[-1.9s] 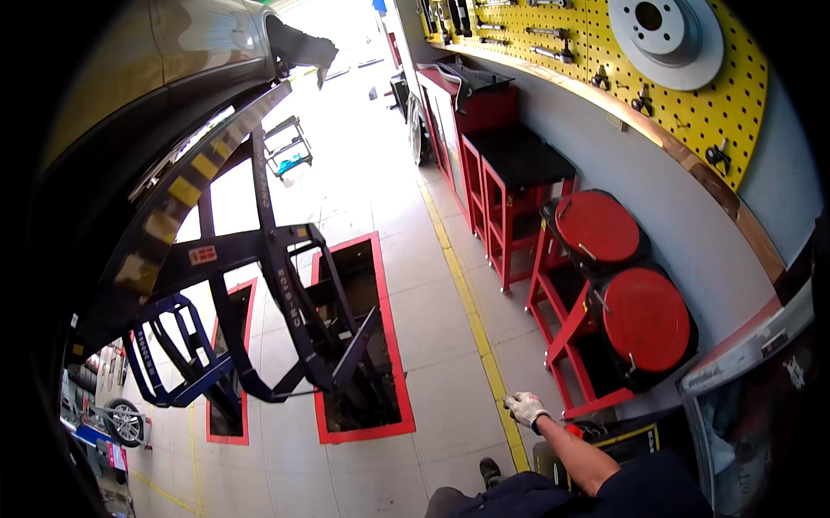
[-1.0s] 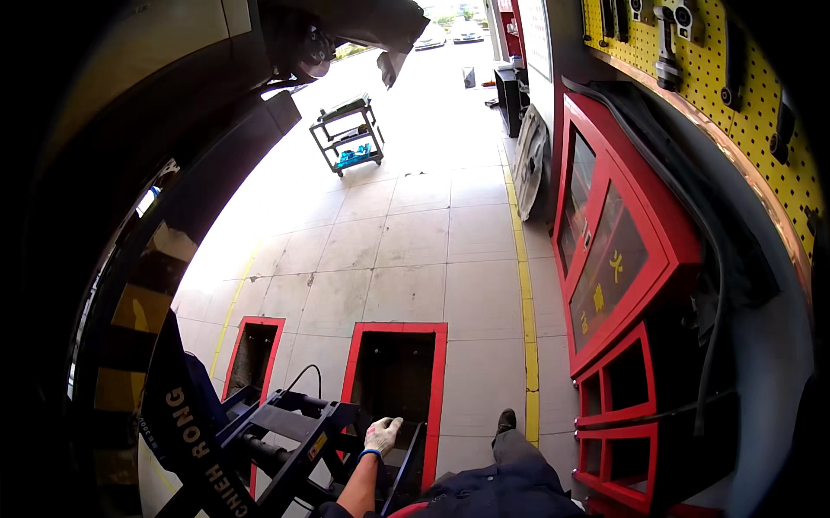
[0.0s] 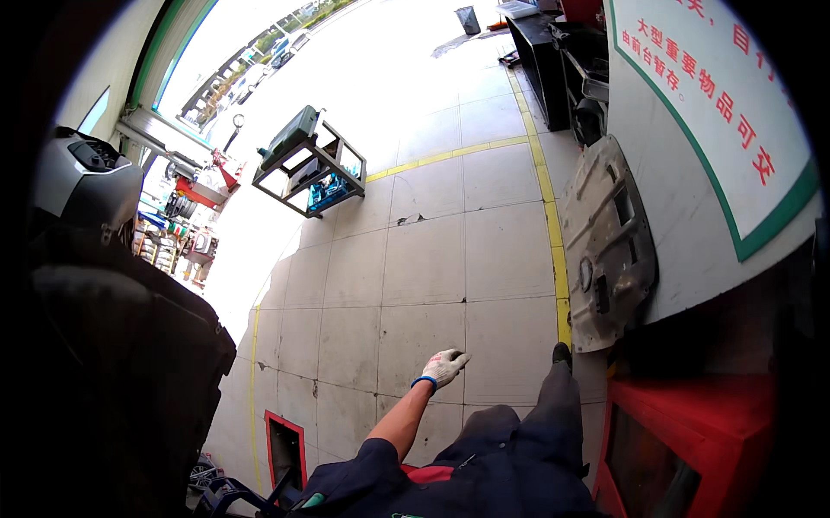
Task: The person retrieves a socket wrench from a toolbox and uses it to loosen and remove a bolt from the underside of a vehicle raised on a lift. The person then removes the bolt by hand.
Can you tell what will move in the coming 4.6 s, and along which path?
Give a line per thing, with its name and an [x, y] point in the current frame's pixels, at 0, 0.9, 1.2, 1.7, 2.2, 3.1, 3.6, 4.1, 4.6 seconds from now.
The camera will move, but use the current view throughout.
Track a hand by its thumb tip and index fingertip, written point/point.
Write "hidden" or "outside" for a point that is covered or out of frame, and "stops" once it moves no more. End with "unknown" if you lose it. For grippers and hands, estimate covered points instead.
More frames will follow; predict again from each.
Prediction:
silver ratchet wrench: hidden hidden hidden [248, 140] [252, 145] [277, 166] hidden hidden hidden
blue spray can with red straw: [263, 153] [263, 153] [263, 153] [263, 153] [263, 153] [263, 153] [263, 153] [263, 153] [261, 200]
left hand: [467, 355]/[462, 358] [280, 165]/[289, 178] [254, 170]/[268, 179] [243, 144]/[249, 152] [253, 154]/[251, 156] [282, 164]/[285, 169] [275, 182]/[278, 183] [245, 141]/[237, 142] [245, 174]/[241, 183]
right hand: [573, 478]/[568, 485] [451, 117]/[457, 128] [363, 85]/[376, 93] [320, 85]/[333, 94] [319, 87]/[327, 96] [317, 69]/[331, 73] [321, 67]/[334, 71] [323, 81]/[333, 88] [310, 81]/[323, 88]

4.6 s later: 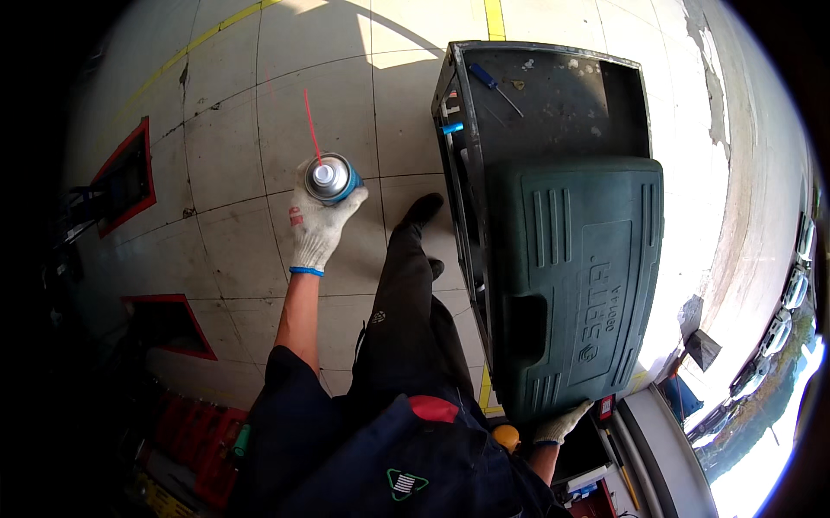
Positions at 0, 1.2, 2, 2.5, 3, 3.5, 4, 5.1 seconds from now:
dark green socket set case: [580, 285] [580, 285] [579, 286] [574, 314] [587, 328] [578, 322] [569, 310] [580, 310]
blue spray can with red straw: [331, 179] [485, 268] hidden hidden hidden hidden hidden hidden
left hand: [364, 188]/[332, 161] [469, 268]/[471, 233] [601, 182]/[557, 143] [486, 282]/[446, 257] [436, 346]/[432, 309] [460, 360]/[470, 326] [453, 359]/[462, 330] [488, 302]/[482, 279]
right hand: [590, 402]/[573, 387] [604, 403]/[590, 386] [591, 393]/[578, 374] [651, 340]/[630, 329] [678, 312]/[669, 293] [631, 336]/[618, 336] [623, 322]/[614, 318] [542, 368]/[533, 368]

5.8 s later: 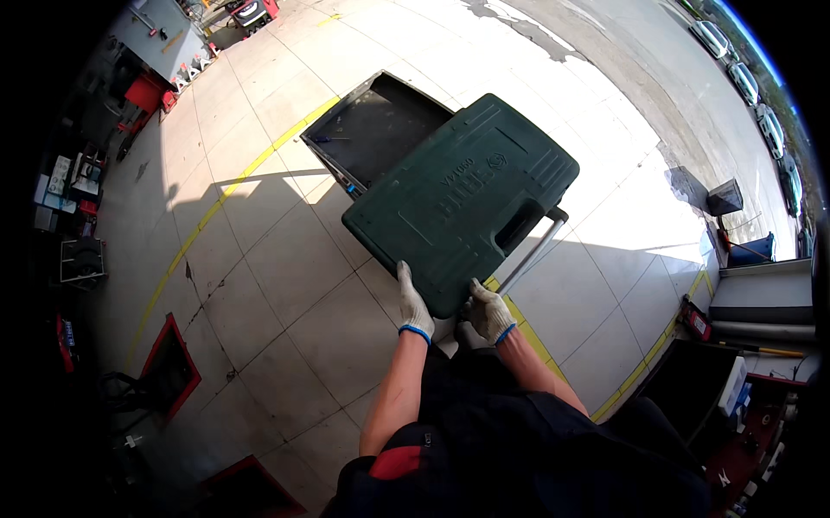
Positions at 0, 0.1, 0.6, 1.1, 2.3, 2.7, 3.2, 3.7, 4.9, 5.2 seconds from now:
dark green socket set case: [460, 201] [471, 205] [467, 199] [462, 197] [418, 167] [426, 172] [425, 182] stops
left hand: [402, 264]/[414, 263] [397, 262]/[412, 258] [388, 261]/[408, 255] [424, 247]/[414, 265] [284, 145]/[306, 138] [303, 158]/[327, 165] [391, 475]/[406, 477] [377, 485]/[394, 486] [269, 436]/[276, 445] [266, 356]/[270, 364]
right hand: [477, 281]/[473, 281] [482, 289]/[476, 287] [526, 251]/[522, 250] [582, 202]/[580, 202] [567, 221]/[565, 223] [558, 233]/[556, 234] [397, 257]/[396, 256] [363, 367]/[368, 366] [377, 375]/[384, 378] [471, 308]/[480, 298]

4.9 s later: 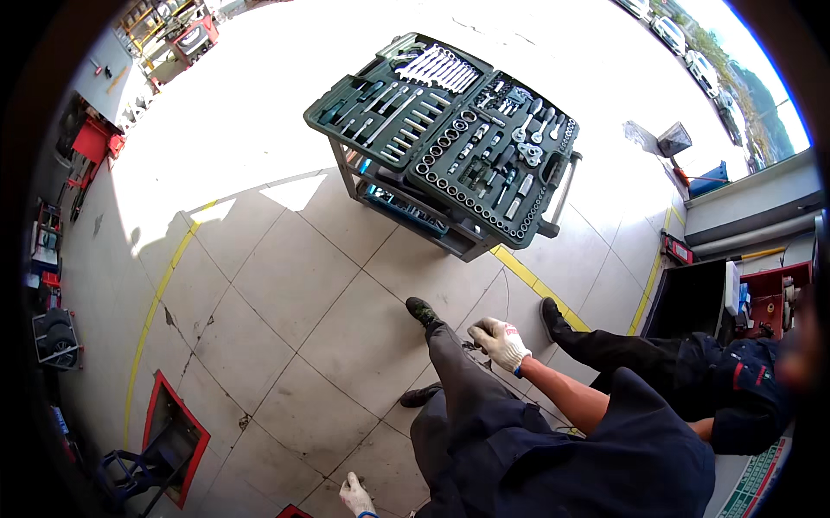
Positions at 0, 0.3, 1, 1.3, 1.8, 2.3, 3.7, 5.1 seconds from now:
left hand: [344, 473]/[355, 481] [326, 368]/[333, 378] [384, 315]/[376, 322] [359, 362]/[363, 369] [367, 411]/[374, 419] [347, 378]/[354, 385] [230, 440]/[209, 452] unknown
right hand: [471, 331]/[474, 336] [537, 232]/[538, 224] [503, 206]/[499, 203] [531, 198]/[529, 193] [530, 249]/[526, 237] [523, 244]/[524, 242] [532, 242]/[532, 231] [505, 226]/[506, 212]

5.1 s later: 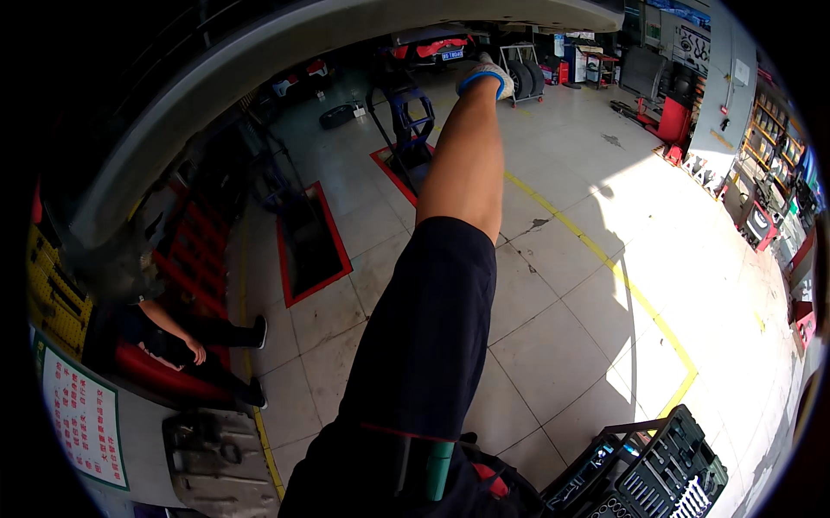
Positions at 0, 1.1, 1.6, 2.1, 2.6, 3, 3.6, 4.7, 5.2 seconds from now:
left hand: [505, 87]/[480, 62] [478, 285]/[474, 283] [507, 339]/[508, 331] [417, 349]/[410, 343] [407, 384]/[394, 387] [399, 379]/[387, 384] [351, 443]/[346, 448] [298, 313]/[294, 312] [242, 308]/[240, 313]
right hand: outside outside outside outside outside outside [621, 466]/[621, 460] [497, 497]/[500, 501] [409, 422]/[412, 425]

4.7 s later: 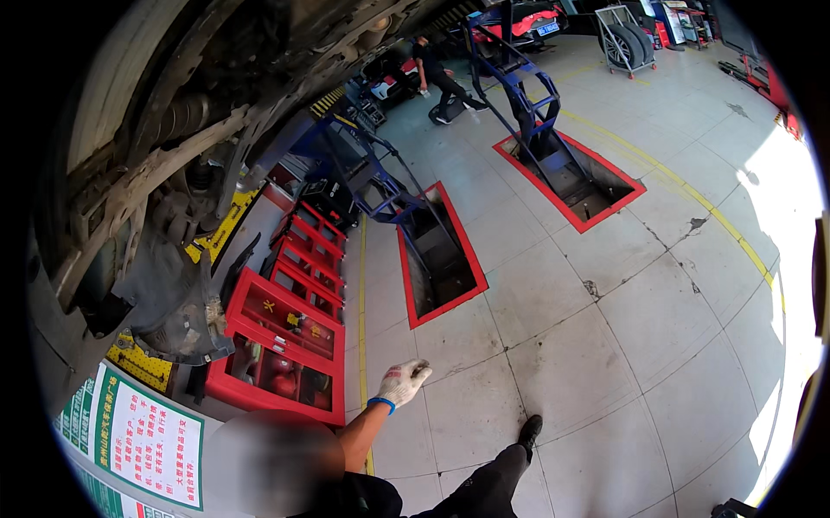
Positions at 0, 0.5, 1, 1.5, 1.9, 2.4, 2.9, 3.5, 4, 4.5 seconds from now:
left hand: [430, 368]/[425, 363] [358, 345]/[355, 348] [337, 371]/[339, 376] [341, 278]/[346, 279] [317, 258]/[322, 257] [261, 216]/[246, 207] [274, 140]/[261, 121] [255, 142]/[246, 131] [214, 155]/[213, 145] [455, 367]/[461, 366]
right hand: outside [542, 513]/[545, 512] [548, 517]/[552, 517] [513, 498]/[522, 499] [464, 464]/[475, 466] [453, 457]/[466, 461] [451, 453]/[461, 456] [464, 440]/[467, 442] [453, 438]/[462, 440] [475, 509]/[488, 510]

